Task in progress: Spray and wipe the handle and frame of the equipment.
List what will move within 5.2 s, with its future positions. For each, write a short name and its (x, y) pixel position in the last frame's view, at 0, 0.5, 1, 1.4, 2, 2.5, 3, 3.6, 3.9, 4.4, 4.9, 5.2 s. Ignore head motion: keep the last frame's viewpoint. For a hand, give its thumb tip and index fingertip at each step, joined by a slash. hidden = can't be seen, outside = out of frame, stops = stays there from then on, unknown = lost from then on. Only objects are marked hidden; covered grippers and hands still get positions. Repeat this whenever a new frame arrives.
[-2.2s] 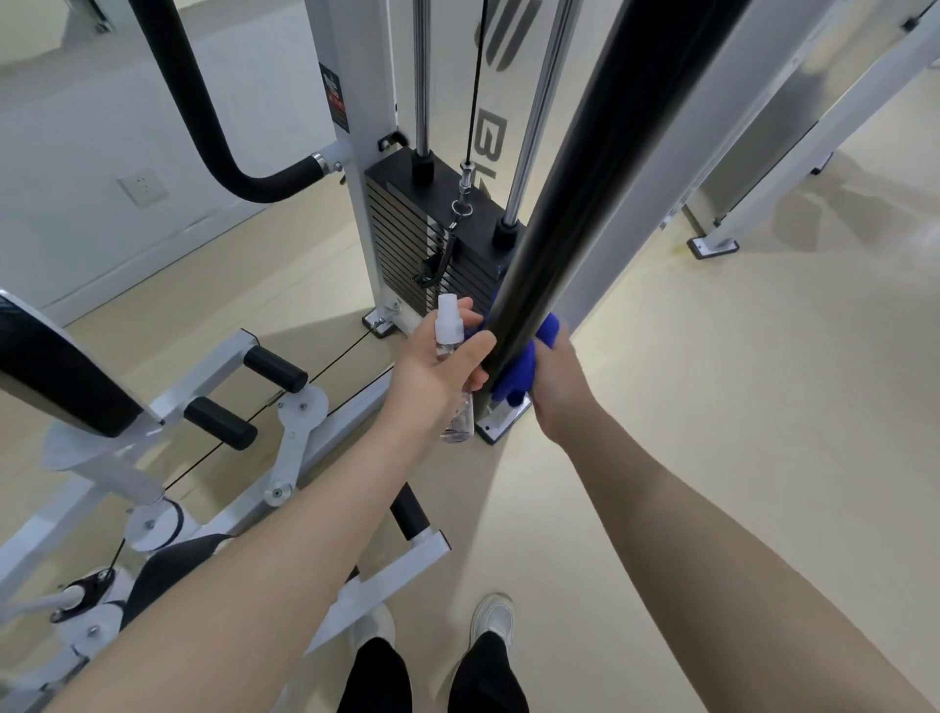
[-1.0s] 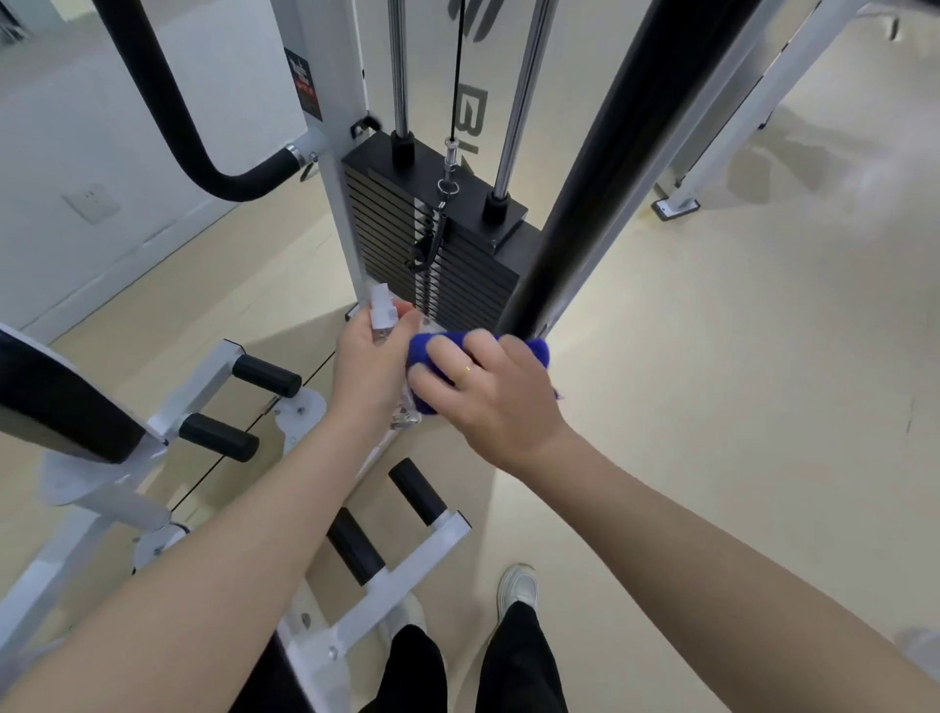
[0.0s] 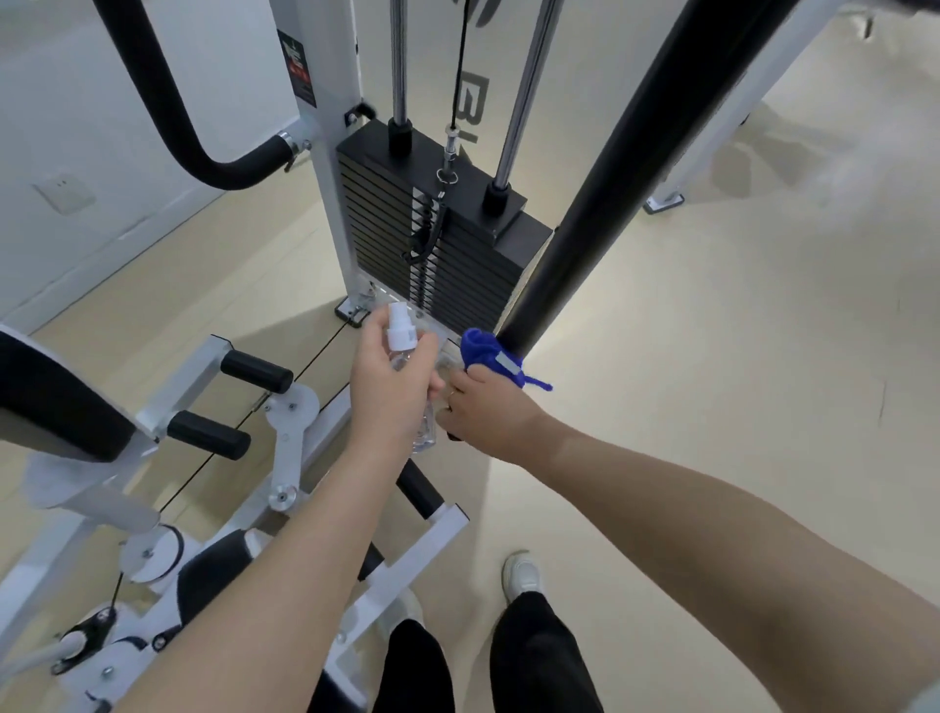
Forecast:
small clear spray bottle with white nozzle: (411, 373) (481, 358) (484, 365) (530, 404) (494, 410) (468, 413) (490, 374) (481, 372) (482, 370) (486, 371) (499, 361) (490, 361)
blue cleaning cloth: (491, 357) (541, 359) (527, 383) (545, 348) (610, 372) (523, 372) (525, 350) (524, 370) (521, 399) (538, 372) (521, 392) (546, 340)
left hand: (431, 331)/(417, 308) (518, 338)/(492, 298) (510, 339)/(498, 310) (546, 401)/(531, 370) (552, 351)/(544, 317) (492, 390)/(454, 373) (522, 358)/(511, 337) (517, 358)/(490, 328) (516, 357)/(484, 327) (517, 337)/(498, 315) (520, 331)/(521, 310) (520, 338)/(513, 315)
right hand: (484, 423)/(458, 413) (548, 319)/(541, 309) (502, 346)/(493, 332) (561, 341)/(540, 326) (616, 343)/(603, 340) (512, 345)/(501, 340) (524, 342)/(510, 331) (523, 323)/(509, 319) (510, 352)/(498, 351) (534, 336)/(523, 323) (530, 356)/(511, 342) (572, 306)/(558, 286)

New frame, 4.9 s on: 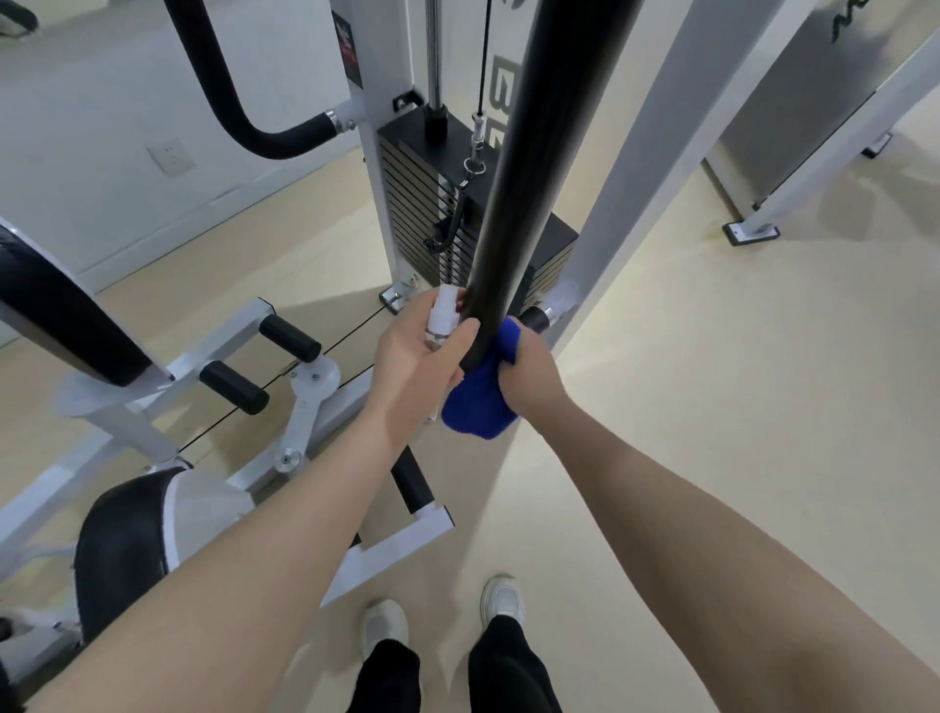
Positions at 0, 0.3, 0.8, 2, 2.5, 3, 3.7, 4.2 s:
small clear spray bottle with white nozzle: (438, 345) (433, 345) (429, 339) (326, 346) (314, 387) (313, 397) (341, 360) (364, 364)
blue cleaning cloth: (482, 391) (534, 344) (513, 364) (450, 434) (434, 289) (459, 307) (468, 300) (461, 293)
left hand: (466, 318)/(470, 295) (471, 327)/(466, 301) (474, 328)/(462, 308) (354, 290)/(362, 297) (336, 336)/(349, 355) (340, 351)/(346, 366) (357, 340)/(366, 334) (381, 339)/(392, 332)
right hand: (500, 355)/(480, 335) (566, 312)/(557, 288) (538, 321)/(512, 301) (451, 385)/(458, 389) (414, 310)/(432, 309) (457, 364)/(463, 371) (491, 407)/(493, 410) (455, 343)/(446, 324)

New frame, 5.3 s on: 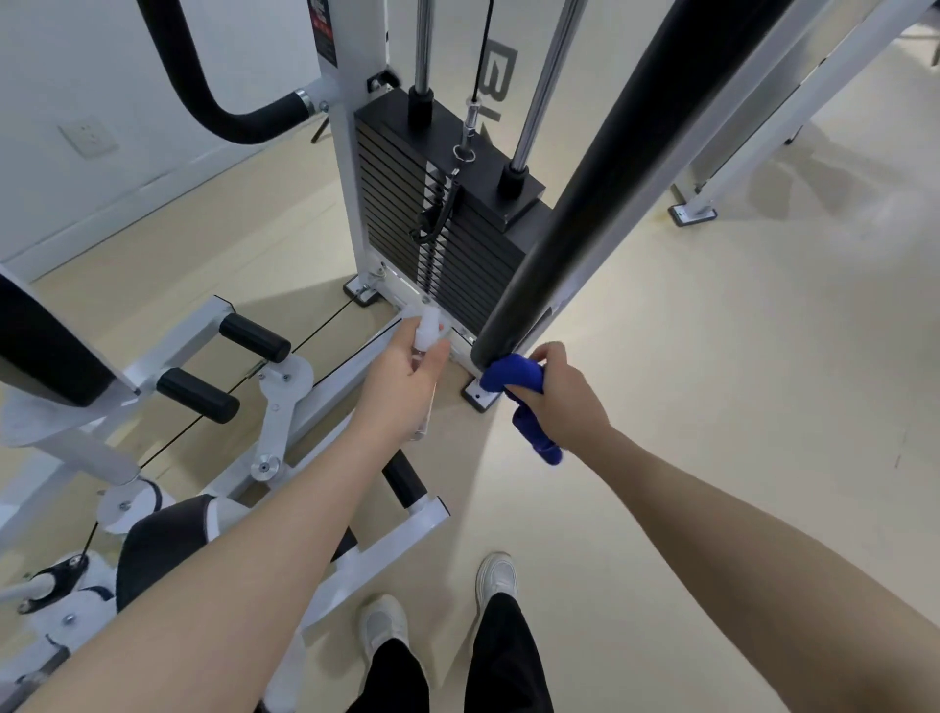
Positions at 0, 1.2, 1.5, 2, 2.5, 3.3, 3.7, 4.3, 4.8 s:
small clear spray bottle with white nozzle: (425, 365) (459, 343) (459, 346) (461, 344) (465, 342) (243, 212) (158, 137) outside outside
blue cleaning cloth: (523, 394) (522, 369) (505, 381) (546, 333) (535, 403) (340, 376) (268, 259) outside outside
left hand: (447, 334)/(446, 323) (499, 333)/(494, 326) (497, 333)/(489, 316) (496, 334)/(494, 322) (495, 330)/(481, 306) (236, 214)/(254, 156) (181, 130)/(171, 74) outside outside
right hand: (505, 379)/(527, 371) (544, 327)/(531, 316) (525, 351)/(515, 333) (553, 320)/(551, 307) (519, 366)/(514, 362) (327, 323)/(347, 343) (263, 194)/(280, 213) outside outside

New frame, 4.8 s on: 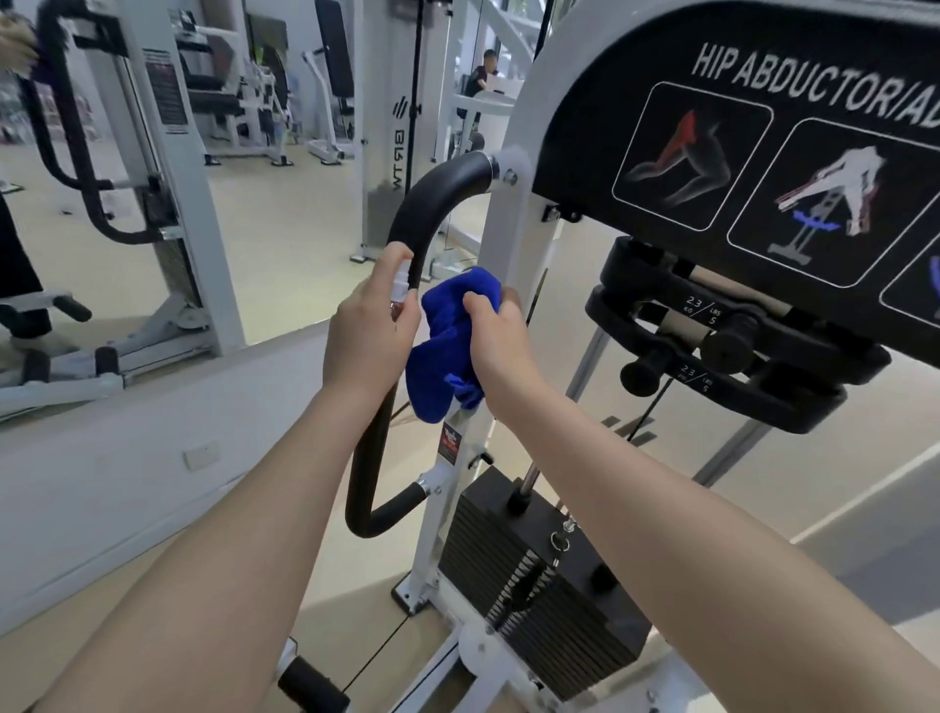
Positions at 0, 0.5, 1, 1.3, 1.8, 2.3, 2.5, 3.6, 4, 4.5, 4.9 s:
small clear spray bottle with white nozzle: (398, 294) (370, 330) (353, 349) (342, 342) (313, 401) (314, 386) (349, 342) (378, 308) (389, 296) (350, 382) (327, 488)
blue cleaning cloth: (448, 345) (457, 368) (457, 348) (409, 270) (383, 276) (370, 335) (393, 289) (468, 310) (457, 260) (407, 250) (380, 358)
left hand: (409, 287)/(405, 247) (380, 323)/(370, 293) (366, 343)/(345, 305) (360, 324)/(339, 289) (325, 380)/(326, 359) (330, 372)/(325, 340) (373, 325)/(362, 297) (450, 189)/(453, 148) (407, 288)/(371, 229) (366, 353)/(360, 335) (340, 466)/(341, 445)
right hand: (471, 297)/(468, 296) (477, 322)/(481, 317) (469, 314)/(482, 299) (415, 292)/(410, 253) (396, 298)/(378, 279) (392, 357)/(377, 342) (401, 291)/(381, 272) (476, 267)/(458, 234) (463, 247)/(457, 204) (414, 266)/(404, 249) (390, 357)/(385, 352)

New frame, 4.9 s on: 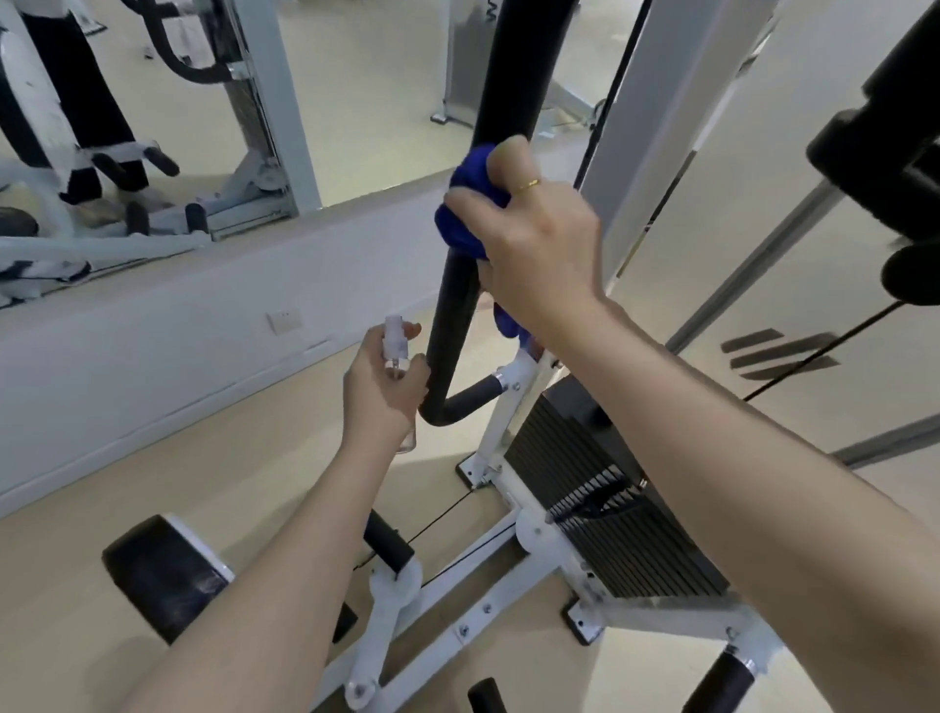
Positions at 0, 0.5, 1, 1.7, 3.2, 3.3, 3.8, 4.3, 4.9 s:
small clear spray bottle with white nozzle: (398, 378) (409, 399) (396, 413) (388, 428) (409, 410) (409, 411) (406, 407) (409, 413) (408, 414)
blue cleaning cloth: (473, 213) (471, 407) (440, 327) (433, 385) (452, 397) (449, 437) (454, 423) (445, 433) (453, 428)
left hand: (413, 354)/(416, 329) (422, 376)/(424, 355) (407, 395)/(410, 370) (400, 410)/(401, 388) (426, 387)/(423, 377) (427, 388)/(421, 377) (427, 390)/(418, 377) (434, 398)/(424, 388) (432, 399)/(422, 387)
right hand: (488, 213)/(481, 205) (481, 411)/(467, 387) (452, 338)/(432, 328) (446, 405)/(431, 386) (462, 371)/(446, 353) (455, 413)/(439, 396) (461, 418)/(445, 389) (452, 408)/(439, 388) (467, 414)/(449, 393)

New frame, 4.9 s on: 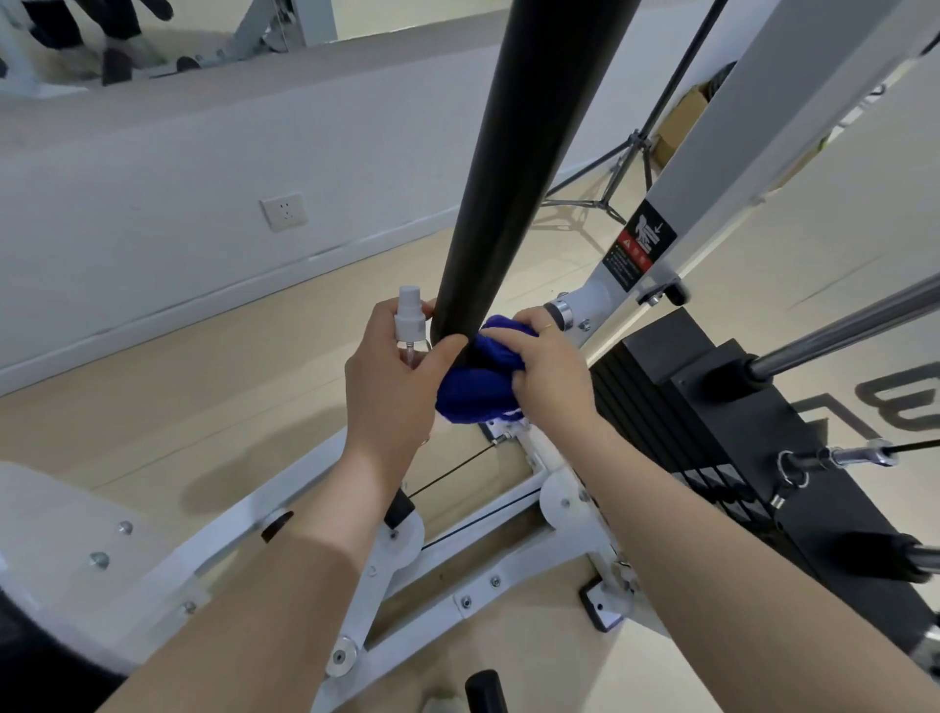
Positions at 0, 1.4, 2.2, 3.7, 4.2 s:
small clear spray bottle with white nozzle: (411, 350) hidden (422, 341) (420, 335) (422, 332)
blue cleaning cloth: (482, 378) (575, 417) (580, 316) (461, 409) (466, 383)
left hand: (454, 329)/(438, 306) (517, 347)/(514, 308) (471, 325)/(459, 299) (462, 322)/(456, 305) (465, 320)/(452, 294)
right hand: (506, 358)/(483, 323) (609, 387)/(588, 350) (590, 343)/(581, 293) (493, 362)/(472, 323) (478, 349)/(482, 330)

